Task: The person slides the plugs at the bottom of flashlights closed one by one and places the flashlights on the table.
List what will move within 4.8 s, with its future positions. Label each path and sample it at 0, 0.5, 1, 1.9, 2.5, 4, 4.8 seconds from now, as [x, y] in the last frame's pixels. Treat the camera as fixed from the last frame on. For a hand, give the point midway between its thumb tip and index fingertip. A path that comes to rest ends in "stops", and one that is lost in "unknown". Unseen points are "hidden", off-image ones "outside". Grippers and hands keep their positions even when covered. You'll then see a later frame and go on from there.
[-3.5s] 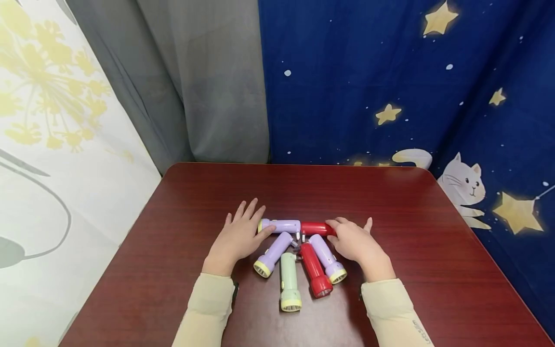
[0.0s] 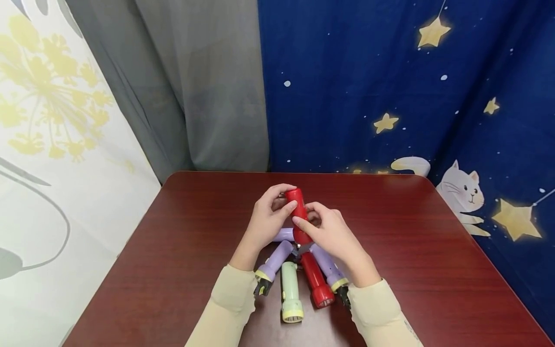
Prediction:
red flashlight: [298, 214] [300, 213] [295, 215] [295, 219] [298, 221] [299, 224] [299, 227]
left hand: [291, 196] [288, 195] [288, 198] [294, 205] [296, 207] [298, 211] [299, 213]

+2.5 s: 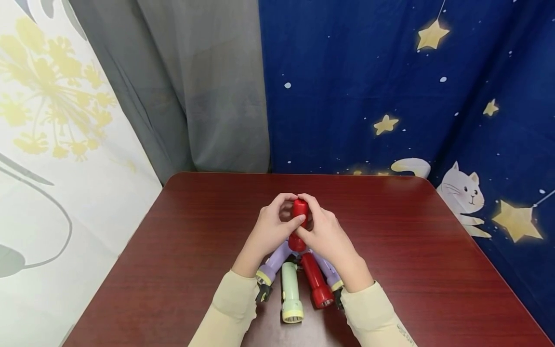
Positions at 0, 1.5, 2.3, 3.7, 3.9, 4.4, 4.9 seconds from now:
left hand: [296, 208] [299, 212] [299, 215] [302, 219] [302, 219] [302, 219] [299, 213]
right hand: [292, 212] [295, 216] [296, 217] stops

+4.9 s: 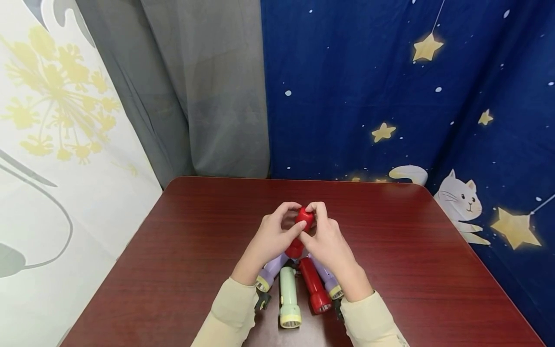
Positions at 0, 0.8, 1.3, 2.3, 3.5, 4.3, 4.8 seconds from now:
red flashlight: [300, 232] [300, 226] [291, 221] [230, 201] [214, 205] stops
purple flashlight with yellow rim: [326, 275] [326, 275] [326, 275] [326, 275] [326, 275] [326, 271] [333, 263]
left hand: [298, 217] [296, 223] [289, 216] [224, 195] [208, 202] [221, 187] [282, 214]
right hand: [298, 223] [297, 216] [295, 210] [298, 235] [308, 254] [312, 256] [320, 247]

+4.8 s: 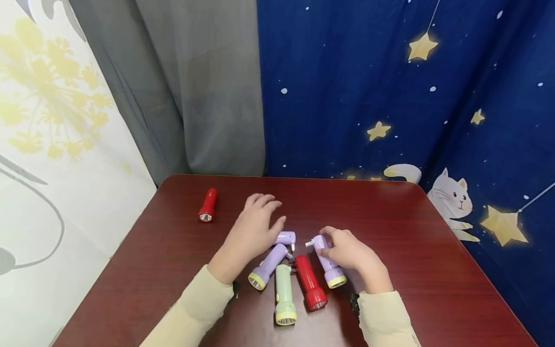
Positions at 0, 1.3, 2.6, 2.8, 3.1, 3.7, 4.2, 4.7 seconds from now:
purple flashlight with yellow rim: [328, 261] [301, 222] [296, 222] [295, 222] [294, 222] [293, 226] [292, 228] [291, 230]
left hand: [278, 213] [297, 208] [291, 208] [291, 208] [290, 209] [292, 212] stops
right hand: [315, 244] [298, 203] [294, 201] [292, 200] [291, 201] [290, 206] stops

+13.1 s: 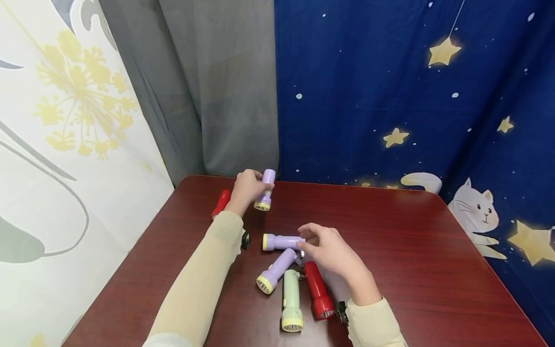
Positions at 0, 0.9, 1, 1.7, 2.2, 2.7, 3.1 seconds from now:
purple flashlight with yellow rim: [266, 190] [251, 208] [251, 208] [248, 211] [248, 211] [249, 215] hidden
left hand: [262, 182] [245, 201] [245, 201] [242, 204] [244, 202] [248, 200] [264, 187]

